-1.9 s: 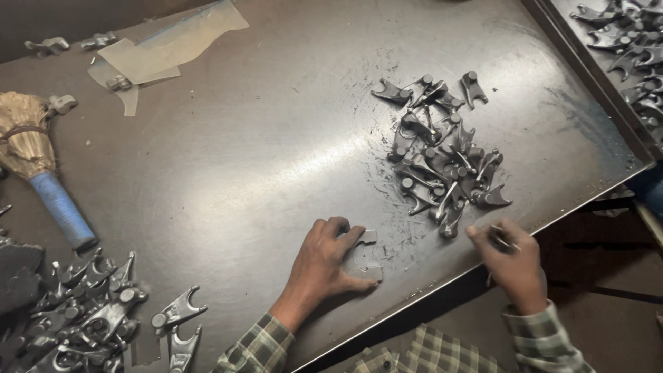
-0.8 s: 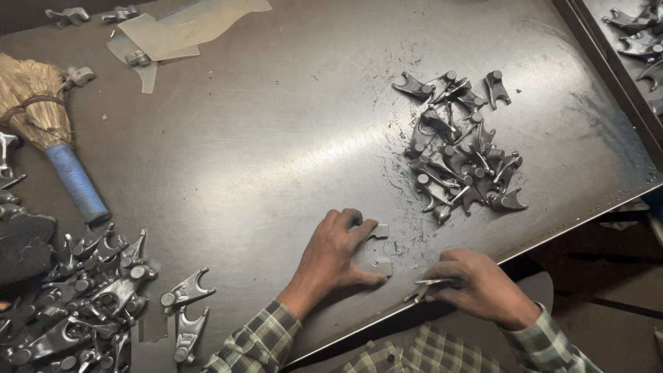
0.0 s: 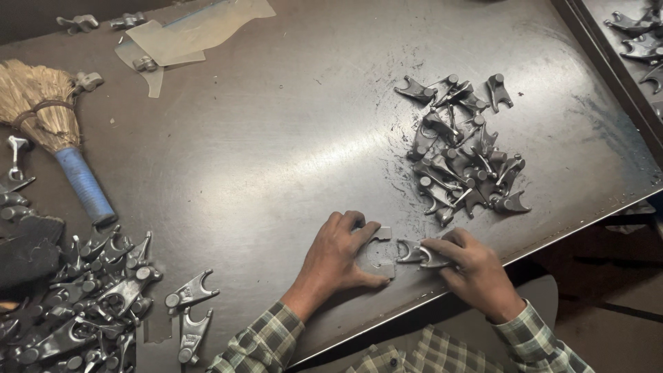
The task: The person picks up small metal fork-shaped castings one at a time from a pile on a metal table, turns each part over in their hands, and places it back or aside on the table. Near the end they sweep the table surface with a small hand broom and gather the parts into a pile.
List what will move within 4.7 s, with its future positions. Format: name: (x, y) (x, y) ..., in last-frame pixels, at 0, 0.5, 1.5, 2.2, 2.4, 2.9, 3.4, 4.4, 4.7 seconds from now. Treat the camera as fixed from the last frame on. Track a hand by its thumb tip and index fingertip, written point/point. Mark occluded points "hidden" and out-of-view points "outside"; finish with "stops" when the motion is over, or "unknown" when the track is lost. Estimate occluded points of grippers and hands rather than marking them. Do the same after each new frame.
metal fork casting: (437, 263) (409, 265) hidden hidden hidden hidden hidden hidden hidden
metal fork casting: (412, 253) (396, 243) hidden hidden hidden hidden hidden hidden hidden
metal fork casting: (454, 207) (454, 207) (460, 210) (406, 250) (408, 251) (446, 234) hidden hidden (445, 242)
metal fork casting: hidden hidden hidden (431, 198) (431, 198) (431, 198) (418, 192) (429, 201) (429, 226)
right hand: (443, 268)/(426, 239) (432, 268)/(414, 240) (441, 216)/(462, 223) (421, 263)/(418, 239) (421, 262)/(416, 238) (449, 239)/(446, 226) (410, 205)/(417, 176) (419, 211)/(429, 189) (441, 226)/(439, 212)

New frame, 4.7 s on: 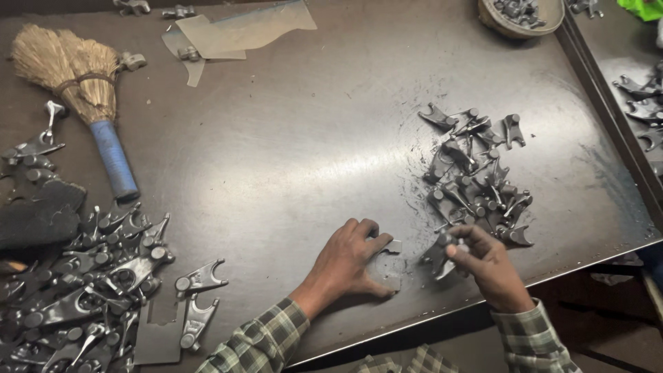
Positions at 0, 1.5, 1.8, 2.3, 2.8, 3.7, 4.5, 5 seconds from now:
metal fork casting: (437, 249) (418, 264) (416, 268) (415, 270) (412, 266) (467, 246) (433, 288) (442, 292)
metal fork casting: hidden (453, 231) (453, 231) (453, 231) (453, 231) (452, 234) (417, 268) (429, 271)
right hand: (449, 249)/(447, 236) (434, 280)/(427, 252) (433, 286)/(425, 257) (432, 278)/(423, 256) (427, 277)/(420, 252) (477, 254)/(465, 218) (438, 283)/(422, 255) (449, 286)/(441, 262)

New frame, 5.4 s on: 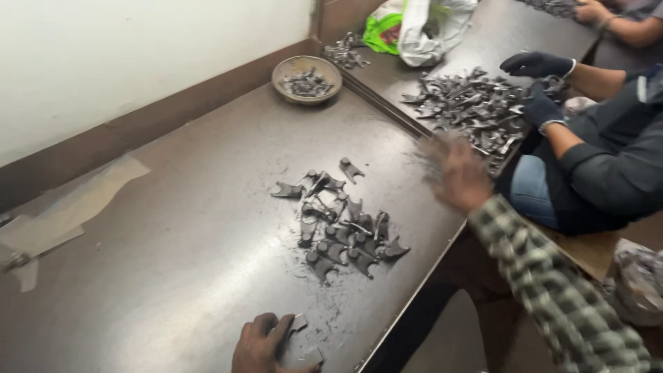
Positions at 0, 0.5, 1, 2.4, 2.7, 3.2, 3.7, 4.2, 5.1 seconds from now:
metal fork casting: (393, 250) (389, 265) (369, 315) (368, 281) hidden hidden hidden hidden hidden
metal fork casting: (362, 261) (362, 261) (362, 261) (362, 261) (352, 267) (328, 323) (323, 326) (338, 259) (382, 292)
metal fork casting: (320, 265) (320, 265) (320, 265) (320, 265) (320, 265) (320, 265) (320, 265) (317, 266) (350, 302)
right hand: (430, 178)/(429, 147) (381, 275)/(385, 258) (362, 332)/(353, 303) (358, 286)/(350, 277) (364, 270)/(350, 254) (335, 333)/(326, 313) (333, 335)/(319, 315) (322, 272)/(325, 252) (365, 302)/(372, 292)

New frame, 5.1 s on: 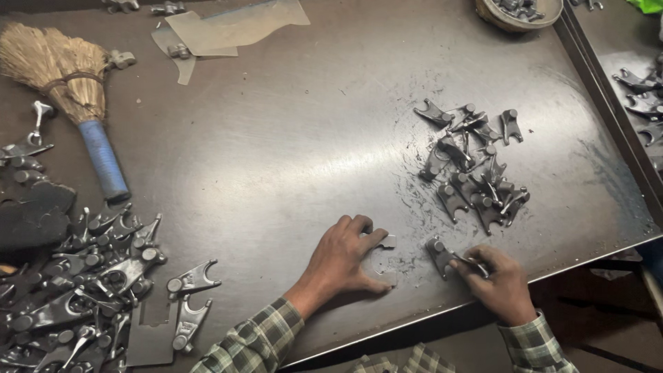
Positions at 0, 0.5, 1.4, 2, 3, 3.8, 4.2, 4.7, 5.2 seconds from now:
metal fork casting: (440, 256) (438, 254) (414, 262) (427, 264) hidden hidden hidden hidden hidden
metal fork casting: hidden hidden hidden hidden hidden hidden (480, 228) (443, 264) (425, 259)
left hand: (388, 292)/(381, 236) (385, 290)/(381, 235) (385, 290)/(381, 236) (386, 287)/(385, 230) (392, 288)/(387, 231) (397, 284)/(390, 232) (404, 292)/(394, 237) stops
right hand: (456, 265)/(468, 260) (435, 259)/(437, 235) (433, 278)/(429, 253) (463, 284)/(448, 254) (457, 205)/(479, 184) (457, 228)/(461, 210) (476, 254)/(472, 238) (454, 274)/(457, 245) (432, 272)/(435, 250)

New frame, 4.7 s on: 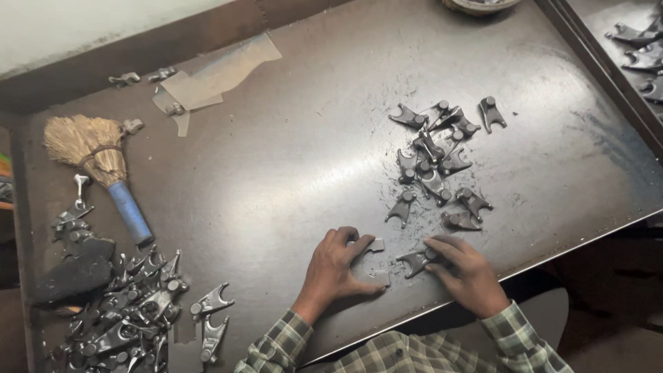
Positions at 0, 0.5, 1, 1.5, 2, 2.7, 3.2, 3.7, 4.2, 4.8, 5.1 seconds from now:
metal fork casting: (417, 261) (401, 257) (396, 258) (447, 255) (434, 263) (454, 233) hidden hidden hidden hidden hidden
metal fork casting: (461, 221) (461, 221) (461, 221) (432, 241) (404, 250) (449, 225) (423, 246) (407, 268) hidden hidden hidden
metal fork casting: (401, 207) (401, 207) (401, 207) (401, 207) (401, 207) (401, 207) (403, 241) (388, 256) (463, 203) (434, 265) (416, 269)
metal fork casting: (435, 186) (435, 186) (435, 186) (435, 186) (435, 186) (435, 186) (435, 186) (435, 186) (434, 186) (404, 249) (389, 254)
right hand: (429, 269)/(428, 241) (410, 269)/(409, 249) (410, 265)/(409, 251) (426, 250)/(432, 231) (417, 264)/(416, 244) (434, 238)/(438, 228) (414, 249)/(409, 227) (408, 269)/(398, 245) (446, 202)/(457, 192) (418, 260)/(419, 240) (412, 266)/(403, 244)

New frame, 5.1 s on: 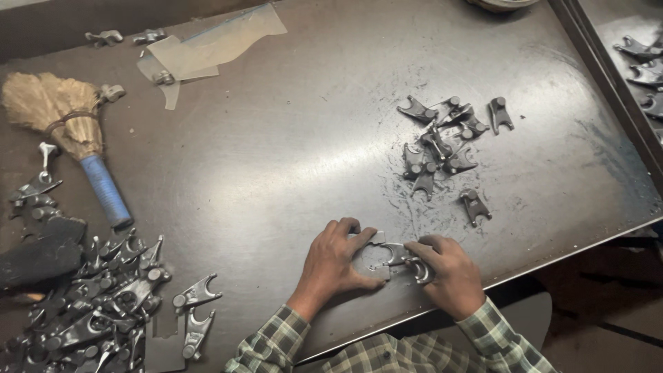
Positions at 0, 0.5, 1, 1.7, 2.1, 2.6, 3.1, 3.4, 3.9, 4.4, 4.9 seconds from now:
metal fork casting: (396, 253) (410, 254) hidden hidden hidden hidden hidden hidden hidden hidden hidden
metal fork casting: (474, 206) (474, 206) (474, 206) (423, 248) (407, 256) (421, 240) hidden hidden hidden hidden hidden
metal fork casting: (424, 183) (424, 183) (424, 183) (424, 183) (424, 183) (424, 183) (420, 201) (406, 251) (406, 250) (415, 255) (424, 260)
metal fork casting: hidden hidden hidden (412, 161) (412, 161) (412, 161) (412, 161) (412, 161) (412, 161) (411, 164) (407, 251)
right hand: (416, 266)/(409, 243) (438, 275)/(423, 245) outside (427, 251)/(440, 232) (416, 266)/(415, 244) (425, 241)/(421, 229) (428, 212)/(431, 196) (419, 261)/(418, 242) (417, 259)/(414, 240) (405, 181)/(410, 164) (437, 266)/(421, 240)

